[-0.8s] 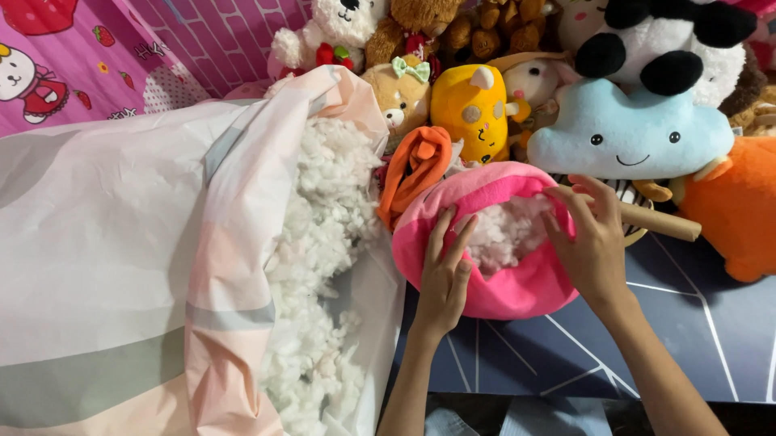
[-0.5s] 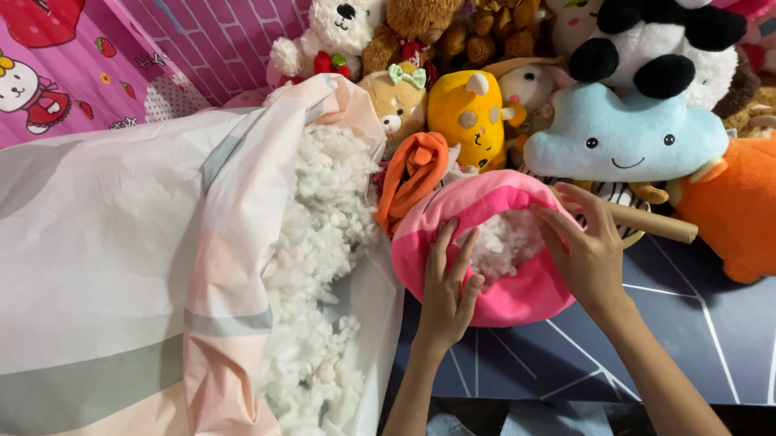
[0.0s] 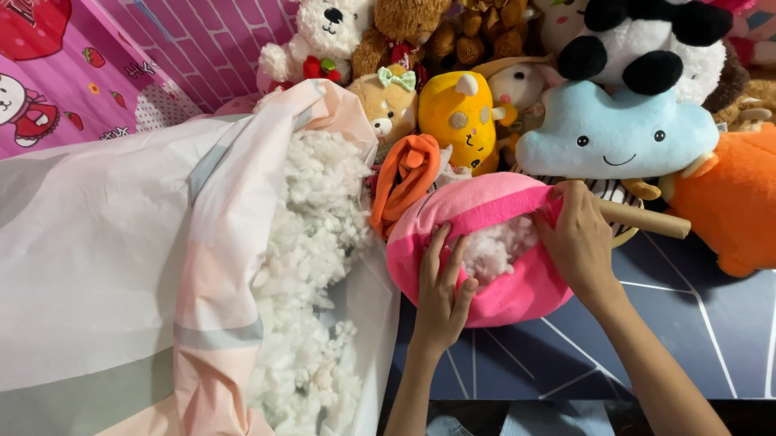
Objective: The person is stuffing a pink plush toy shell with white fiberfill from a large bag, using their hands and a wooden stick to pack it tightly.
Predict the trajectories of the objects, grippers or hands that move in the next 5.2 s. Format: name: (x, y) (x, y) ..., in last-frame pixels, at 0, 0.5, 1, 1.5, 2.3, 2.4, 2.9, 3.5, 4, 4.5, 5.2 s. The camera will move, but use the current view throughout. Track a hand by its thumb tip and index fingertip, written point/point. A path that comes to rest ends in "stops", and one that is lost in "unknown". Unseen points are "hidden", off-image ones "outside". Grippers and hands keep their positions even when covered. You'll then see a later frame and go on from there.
small tuft of white fiberfill: hidden hidden hidden hidden hidden hidden (329, 340) (495, 250) hidden hidden hidden
left hand: (473, 276)/(467, 234) (489, 301)/(487, 292) (504, 316)/(484, 310) (475, 318)/(483, 302) (325, 400)/(281, 378) (322, 403)/(280, 378) (324, 396)/(284, 372) (409, 316)/(369, 282) (488, 236)/(496, 197) (491, 218)/(488, 214) (476, 215)/(480, 220)
right hand: (536, 213)/(558, 196) (547, 269)/(533, 254) (563, 300)/(566, 303) (558, 293)/(553, 280) (361, 350)/(331, 324) (356, 346)/(327, 327) (338, 345)/(331, 346) (495, 276)/(512, 256) (535, 239)/(520, 225) (514, 240)/(510, 231) (530, 253)/(533, 250)

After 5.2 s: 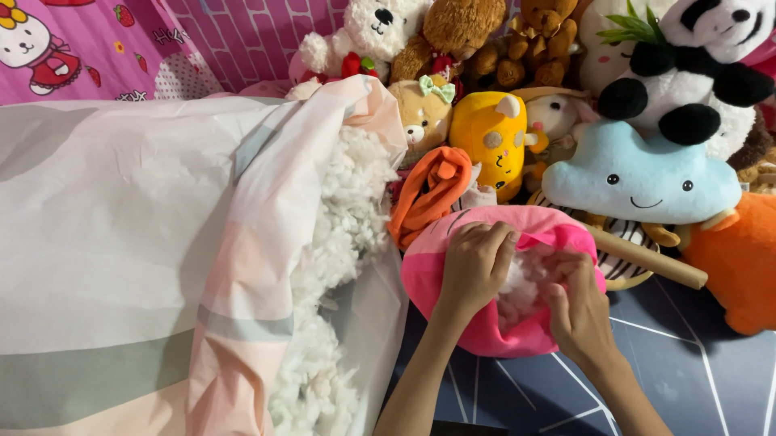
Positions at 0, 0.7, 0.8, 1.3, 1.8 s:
left hand: (513, 235)/(514, 241) (491, 250)/(500, 235) (450, 278)/(456, 246) outside/(339, 429) outside
right hand: (559, 281)/(558, 278) (626, 347)/(612, 312) (601, 360)/(585, 316) (370, 387)/(349, 331) (248, 413)/(238, 389)

